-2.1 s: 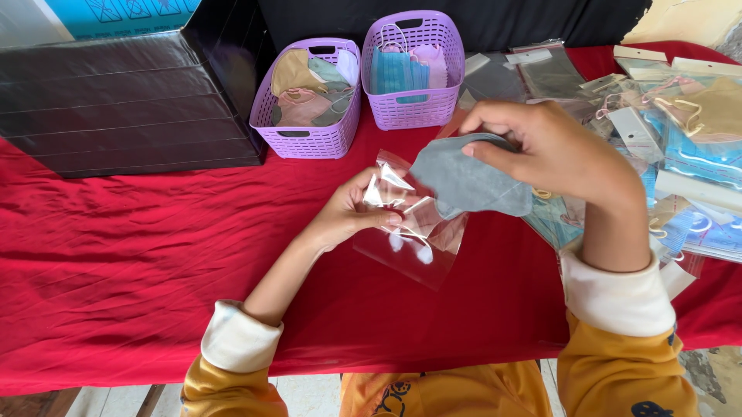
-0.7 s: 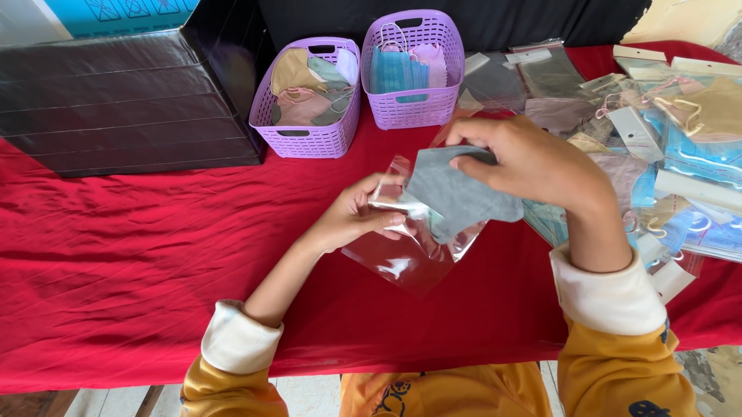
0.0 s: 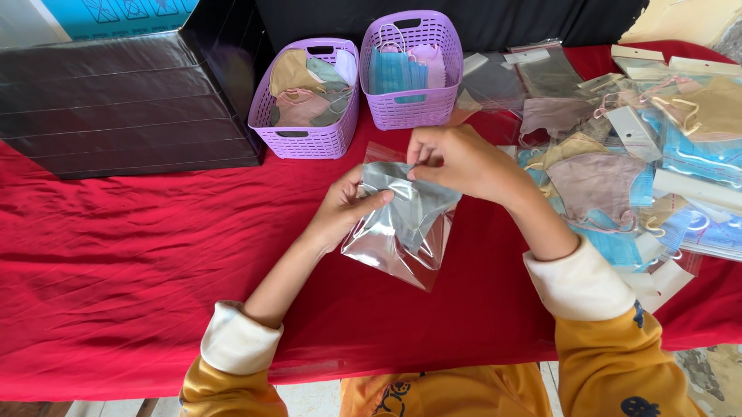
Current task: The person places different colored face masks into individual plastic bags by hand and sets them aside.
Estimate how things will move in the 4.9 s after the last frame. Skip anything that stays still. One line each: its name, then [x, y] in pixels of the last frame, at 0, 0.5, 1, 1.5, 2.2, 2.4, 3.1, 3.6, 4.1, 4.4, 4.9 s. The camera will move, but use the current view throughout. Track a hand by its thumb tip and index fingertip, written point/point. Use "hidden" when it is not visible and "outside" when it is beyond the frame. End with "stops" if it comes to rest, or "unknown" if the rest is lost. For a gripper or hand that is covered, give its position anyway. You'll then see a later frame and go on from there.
dark gray face mask: [408, 202] [411, 217] [404, 231] [404, 217] [443, 169] [604, 64] [698, 100] stops
clear plastic bag: [401, 222] [405, 223] [398, 232] [398, 215] [441, 166] [603, 54] [698, 100] stops
pink face mask: [301, 108] [301, 108] [301, 108] [301, 108] [301, 108] [301, 108] [301, 108] [304, 97] [318, 106] [332, 110] [379, 122]
clear plastic bag: [485, 127] [485, 127] [485, 127] [485, 127] [485, 127] [485, 127] [485, 127] [462, 134] [440, 154] [401, 192] [407, 211]
left hand: [394, 194]/[392, 170] [390, 201]/[392, 172] [388, 198]/[389, 168] [384, 187]/[382, 161] [376, 184]/[375, 161] [374, 186]/[373, 164] [335, 134]/[337, 123] [320, 117]/[308, 102] [317, 119]/[309, 104] [308, 107]/[299, 98] [375, 122]/[385, 93]
right hand: [413, 175]/[411, 163] [411, 183]/[408, 179] [411, 200]/[389, 188] [420, 185]/[402, 167] [478, 135]/[460, 118] [683, 34]/[710, 0] [553, 106]/[555, 98] [446, 175]/[436, 162] [426, 194]/[413, 184] [395, 246]/[383, 225] [407, 187]/[435, 108]

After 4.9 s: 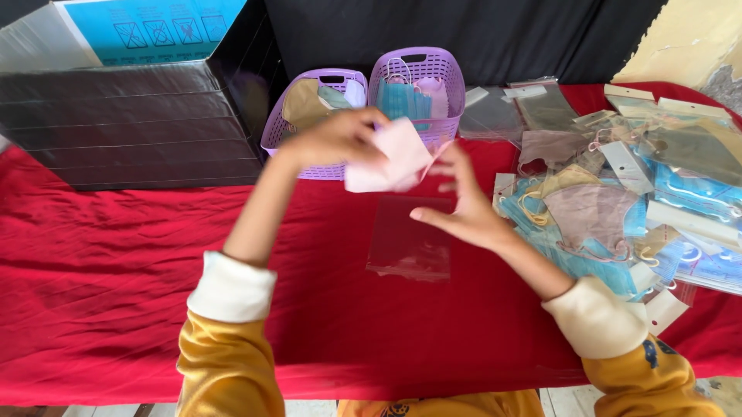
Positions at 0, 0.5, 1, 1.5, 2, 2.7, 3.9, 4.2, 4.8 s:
pink face mask: [388, 158] [442, 210] [494, 163] [488, 172] [496, 155] [489, 132] [466, 186] [457, 199] [449, 214]
clear plastic bag: [410, 237] [410, 237] [410, 235] [383, 260] [413, 241] [421, 228] [450, 252] [445, 251] [442, 241]
left hand: [383, 155]/[393, 128] [443, 202]/[448, 180] [404, 240]/[451, 232] [385, 246]/[394, 226] [415, 222]/[413, 215] [418, 210]/[416, 198] [437, 219]/[446, 206] [432, 213]/[439, 197] [434, 214]/[435, 203]
right hand: [412, 217]/[441, 144] [458, 201]/[460, 150] [510, 158]/[511, 138] [508, 165]/[503, 149] [517, 148]/[524, 143] [517, 130]/[537, 123] [485, 181]/[499, 149] [485, 181]/[491, 172] [481, 204]/[477, 191]

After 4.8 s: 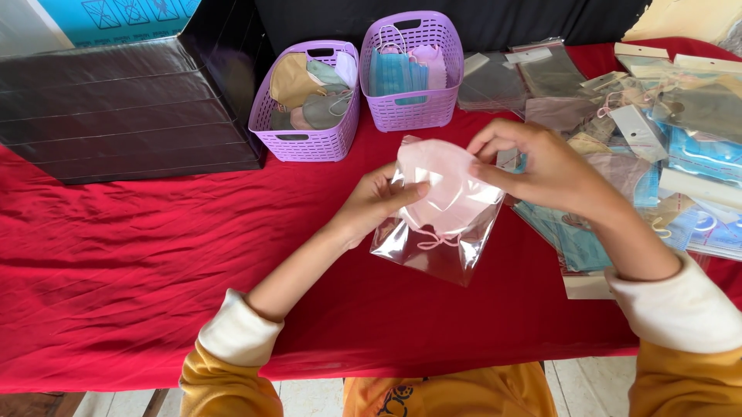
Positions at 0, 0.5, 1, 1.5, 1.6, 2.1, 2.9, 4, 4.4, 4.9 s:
pink face mask: [445, 188] [446, 211] [441, 226] [404, 221] [389, 222] [393, 217] [692, 103] stops
clear plastic bag: [438, 217] [440, 214] [441, 216] [398, 224] [388, 224] [388, 220] [692, 103] stops
light gray-green face mask: [322, 111] [322, 111] [322, 111] [322, 111] [322, 111] [322, 111] [322, 111] [324, 101] [308, 50] [404, 190]
left hand: [428, 188]/[429, 177] [431, 195]/[431, 179] [435, 188]/[440, 177] [425, 213]/[403, 164] [435, 231]/[406, 187] [419, 224]/[392, 175] [422, 226]/[411, 185] [323, 110]/[301, 93] [296, 62]/[297, 44] [390, 175]/[379, 145]
right hand: [477, 175]/[472, 162] [461, 186]/[462, 181] [458, 193]/[456, 196] [440, 190]/[439, 166] [438, 195]/[436, 170] [410, 205]/[401, 169] outside [455, 257]/[441, 221] [458, 262]/[444, 226] [485, 273]/[464, 236]

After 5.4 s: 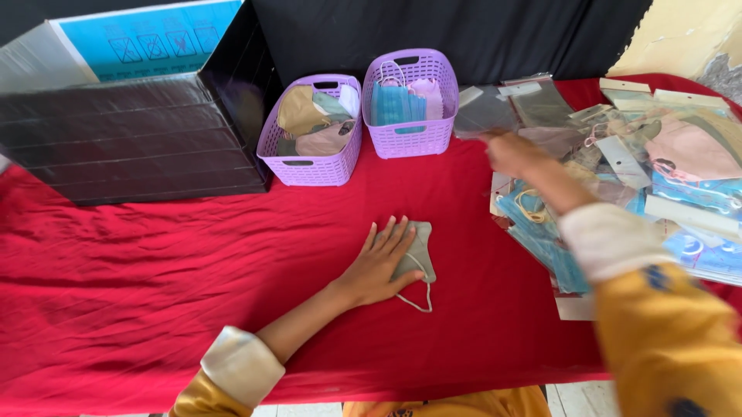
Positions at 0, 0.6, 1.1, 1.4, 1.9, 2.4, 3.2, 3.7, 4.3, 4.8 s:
light gray-green face mask: [413, 251] [424, 272] [414, 275] [414, 275] [414, 275] [414, 275] [419, 250] [432, 158] [432, 172] [409, 206]
clear plastic bag: [487, 114] [483, 117] [489, 159] [486, 277] [401, 289] [395, 261] [395, 251] [402, 252] stops
left hand: [424, 275]/[415, 230] [431, 295]/[439, 252] [413, 262]/[412, 214] [370, 233]/[391, 198] [410, 248]/[427, 253] [396, 238]/[407, 233] [390, 229]/[398, 225] [395, 238]/[402, 228] [398, 245]/[408, 234] [399, 239]/[403, 226]
right hand: [487, 163]/[483, 153] [471, 140]/[473, 143] [488, 141]/[482, 146] [452, 214]/[450, 225] [404, 209]/[399, 216] [415, 255]/[416, 241] [443, 241]/[431, 224] [457, 162]/[465, 138] [455, 173]/[458, 155] [433, 187]/[426, 180]

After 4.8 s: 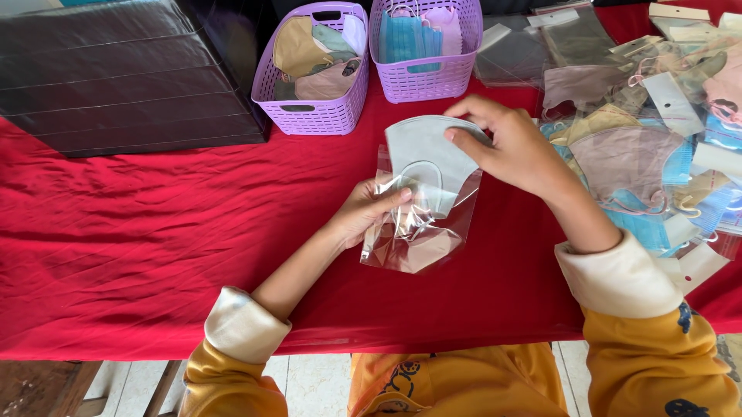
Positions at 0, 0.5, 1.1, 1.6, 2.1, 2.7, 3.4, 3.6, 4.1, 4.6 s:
light gray-green face mask: [431, 156] [420, 202] [423, 217] [462, 139] outside stops
clear plastic bag: [420, 212] [423, 223] [419, 221] [457, 148] outside stops
pale pink face mask: [325, 83] [325, 83] [325, 83] [325, 83] [325, 83] [325, 83] [325, 83] [331, 82] [321, 70] [440, 195]
left hand: [411, 194]/[416, 181] [407, 190]/[413, 189] [409, 183]/[414, 185] [373, 159]/[396, 153] [375, 164]/[407, 166] [381, 154]/[384, 139] [312, 94]/[304, 86] [313, 97]/[291, 80] [296, 52]/[283, 57] [414, 152]/[422, 131]
right hand: [454, 136]/[445, 127] [441, 172]/[440, 168] [437, 187]/[437, 187] [503, 118]/[495, 118] outside [448, 192]/[440, 162] [450, 195]/[438, 173] [457, 197]/[445, 178] [524, 110]/[525, 92] [498, 98]/[505, 83]

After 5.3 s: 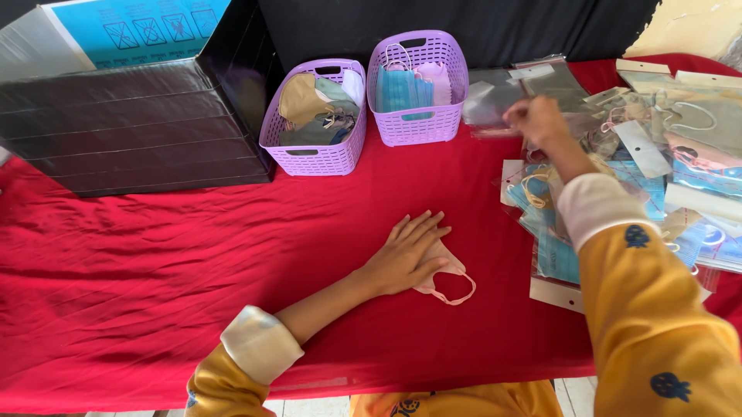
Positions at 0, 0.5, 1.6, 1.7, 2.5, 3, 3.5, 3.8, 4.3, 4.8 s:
pale pink face mask: [431, 259] [416, 254] [416, 254] [416, 254] [461, 154] [421, 132] [414, 149] [405, 195] [410, 217] [403, 223]
clear plastic bag: [499, 107] [498, 148] [387, 219] [379, 222] [389, 214] [403, 230] [408, 236] [411, 237] [410, 229] [403, 216]
left hand: [445, 263]/[451, 231] [414, 220]/[420, 197] [385, 212]/[390, 202] [382, 212]/[388, 204] [379, 210]/[383, 196] [390, 232]/[400, 213] [390, 238]/[401, 222] [394, 235]/[403, 211] [387, 223]/[393, 203] [381, 197]/[388, 186]
right hand: [505, 119]/[501, 119] [479, 124]/[479, 118] [424, 198]/[411, 173] [409, 225]/[396, 206] [472, 147]/[466, 137] [430, 116]/[429, 111] [423, 135]/[425, 130] [412, 179]/[399, 162] [408, 183]/[402, 183] [410, 190]/[408, 184]

